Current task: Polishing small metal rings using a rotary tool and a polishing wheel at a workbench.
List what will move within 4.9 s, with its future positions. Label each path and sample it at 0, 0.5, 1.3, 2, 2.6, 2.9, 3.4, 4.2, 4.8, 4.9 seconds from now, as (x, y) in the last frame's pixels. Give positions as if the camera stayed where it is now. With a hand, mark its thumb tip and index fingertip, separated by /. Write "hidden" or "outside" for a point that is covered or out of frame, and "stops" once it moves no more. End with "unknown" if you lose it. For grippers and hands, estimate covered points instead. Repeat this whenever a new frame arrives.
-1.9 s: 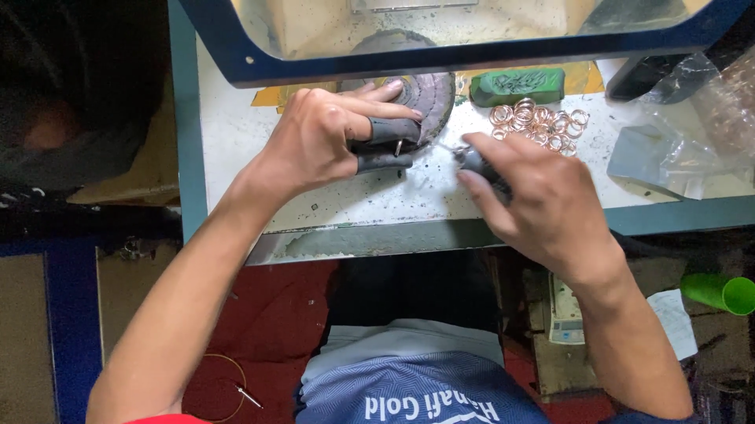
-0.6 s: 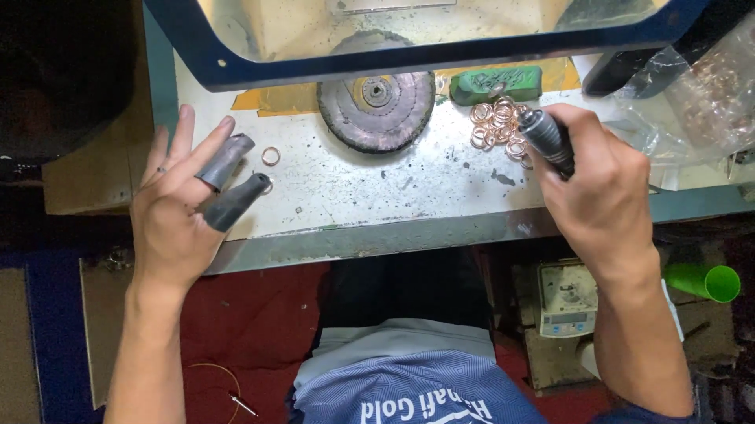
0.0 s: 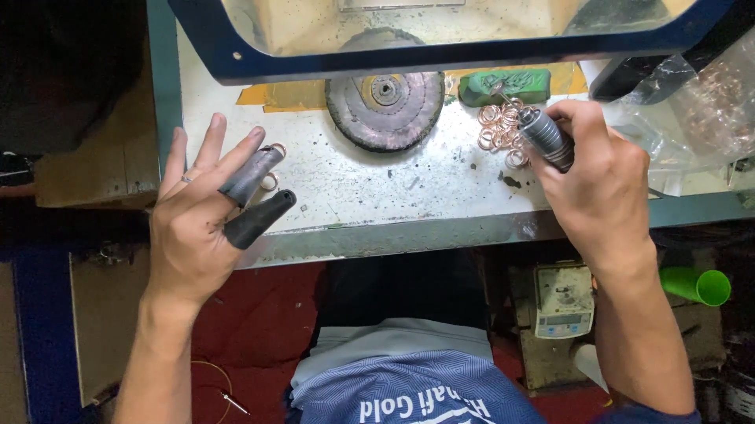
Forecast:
rotary tool handpiece: (547, 138) (544, 132) (479, 163) (418, 133) (430, 143) (516, 153) (565, 132) (463, 174) (448, 168) (449, 167)
left hand: (287, 208)/(265, 202) (303, 214)/(286, 166) (379, 191)/(368, 199) (368, 162)/(385, 153) (376, 146)/(386, 143) (385, 152)/(375, 167) (364, 149)/(368, 166) (347, 149)/(352, 172) (346, 134)/(344, 175) (343, 134)/(341, 176)
right hand: (529, 148)/(558, 110) (517, 141)/(551, 106) (455, 174)/(468, 162) (403, 141)/(433, 95) (402, 156)/(444, 77) (499, 154)/(528, 145) (549, 129)/(573, 102) (448, 186)/(459, 154) (432, 179)/(454, 153) (432, 179)/(453, 153)

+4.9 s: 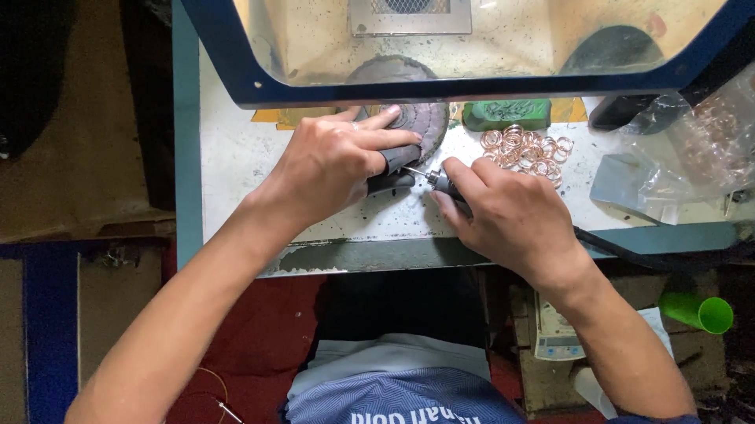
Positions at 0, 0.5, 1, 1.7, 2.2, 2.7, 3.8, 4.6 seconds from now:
rotary tool handpiece: (451, 186) (450, 188) (452, 187) (451, 186) (451, 185) (453, 183) (599, 201) (521, 206)
small rose-gold ring: (400, 171) (400, 171) (401, 171) (401, 170) (399, 170) (399, 170) (350, 176) hidden
left hand: (350, 152)/(346, 191) (348, 156)/(341, 190) (354, 159)/(349, 189) (348, 157)/(345, 190) (355, 159)/(355, 186) (358, 160)/(360, 185) (367, 196)/(348, 165) (313, 219)/(286, 167)
right hand: (434, 197)/(456, 172) (435, 199)/(453, 167) (438, 198)/(451, 163) (436, 197)/(448, 161) (439, 198)/(444, 162) (441, 192)/(444, 155) (570, 205)/(598, 157) (492, 205)/(513, 186)

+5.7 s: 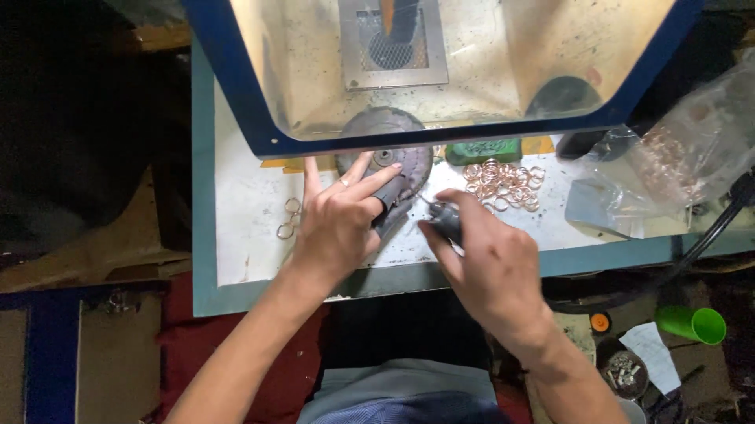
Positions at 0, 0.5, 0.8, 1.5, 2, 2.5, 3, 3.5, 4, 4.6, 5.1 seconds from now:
rotary tool handpiece: (448, 223) (532, 189) (530, 189) (446, 222) (435, 217) stops
left hand: (370, 212)/(390, 207) (365, 217)/(385, 208) (381, 212)/(388, 204) (346, 203)/(354, 229) (359, 200)/(358, 223) (368, 200)/(366, 219) (359, 199)/(360, 223) stops
right hand: (421, 228)/(438, 201) (522, 185)/(533, 174) (520, 183)/(531, 169) (434, 235)/(438, 197) (424, 228)/(431, 189) stops

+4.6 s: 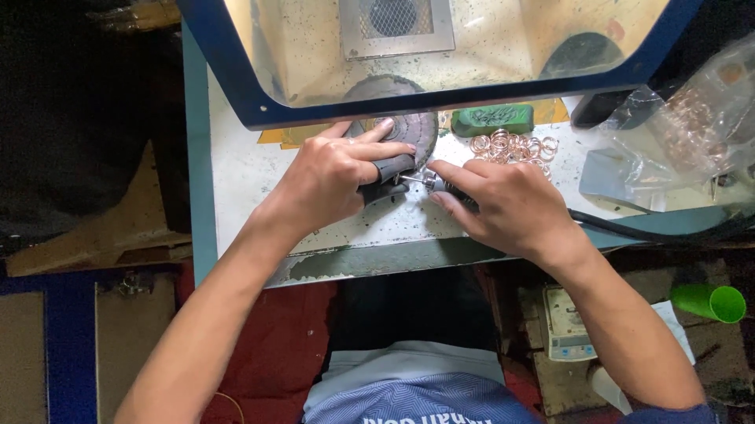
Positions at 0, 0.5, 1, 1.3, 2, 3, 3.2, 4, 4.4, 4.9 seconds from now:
rotary tool handpiece: (446, 188) (443, 189) (445, 190) (445, 187) (443, 192) (514, 188) (505, 187) (415, 155) (427, 167) (545, 160)
small rose-gold ring: (396, 179) (395, 179) (395, 179) (395, 178) (395, 179) (294, 198) (294, 198) hidden hidden hidden
left hand: (355, 176)/(362, 199) (360, 176)/(363, 198) (360, 176)/(364, 198) (358, 175)/(363, 199) (393, 186)/(397, 178) (313, 213)/(275, 222) (313, 217)/(285, 196) (384, 198)/(385, 180) (397, 185)/(392, 179) (356, 193)/(358, 210)
right hand: (437, 198)/(434, 163) (433, 200)/(434, 164) (434, 203)/(430, 163) (436, 198)/(433, 162) (442, 201)/(433, 167) (496, 199)/(511, 145) (496, 194)/(503, 146) (400, 168)/(393, 127) (408, 182)/(415, 111) (529, 158)/(548, 136)

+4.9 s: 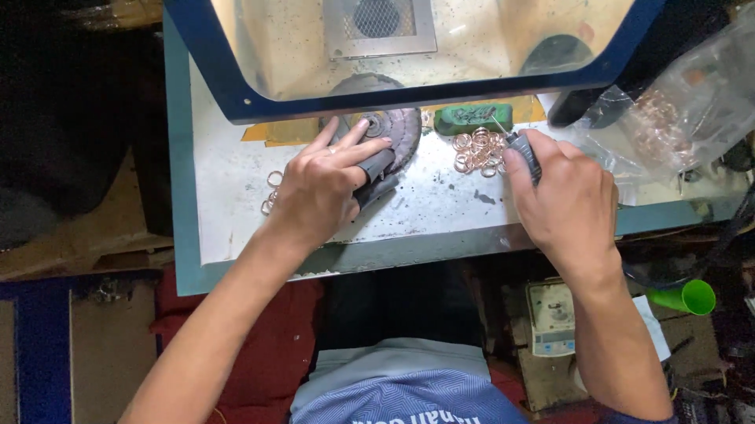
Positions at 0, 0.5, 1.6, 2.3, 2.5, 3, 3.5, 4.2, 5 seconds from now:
rotary tool handpiece: (524, 157) (521, 155) (425, 188) stops
left hand: (341, 190)/(343, 207) (336, 179)/(342, 206) (350, 171)/(361, 192) (351, 172)/(355, 195) (354, 172)/(362, 192) (352, 173)/(363, 192) (365, 171)/(366, 188) (359, 171)/(363, 189) (361, 174)/(360, 191)
right hand: (508, 154)/(526, 134) (506, 155)/(524, 129) (411, 199)/(419, 160) stops

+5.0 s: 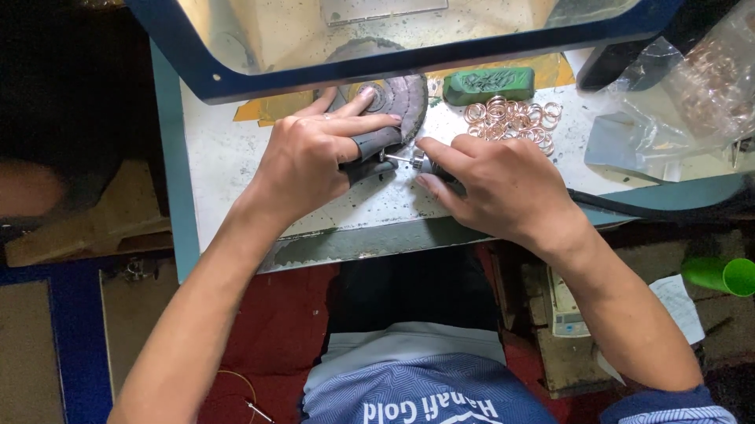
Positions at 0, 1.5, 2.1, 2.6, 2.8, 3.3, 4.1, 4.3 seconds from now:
rotary tool handpiece: (434, 167) (437, 156) (427, 158) (423, 158) (424, 159) (429, 161) (443, 170) (459, 160)
small rose-gold ring: (382, 154) hidden (401, 141) (394, 142) (395, 143) (389, 145) (376, 144) (381, 144)
left hand: (362, 152)/(361, 172) (385, 161)/(385, 126) (392, 159)/(393, 129) (393, 155)/(397, 131) (397, 157)/(398, 136) (388, 162)/(388, 141) (376, 167)/(389, 130) (386, 165)/(393, 127)
right hand: (422, 181)/(424, 138) (423, 165)/(422, 132) (421, 170)/(421, 130) (422, 170)/(422, 130) (422, 170)/(421, 129) (423, 174)/(421, 132) (432, 180)/(437, 142) (436, 163)/(455, 145)

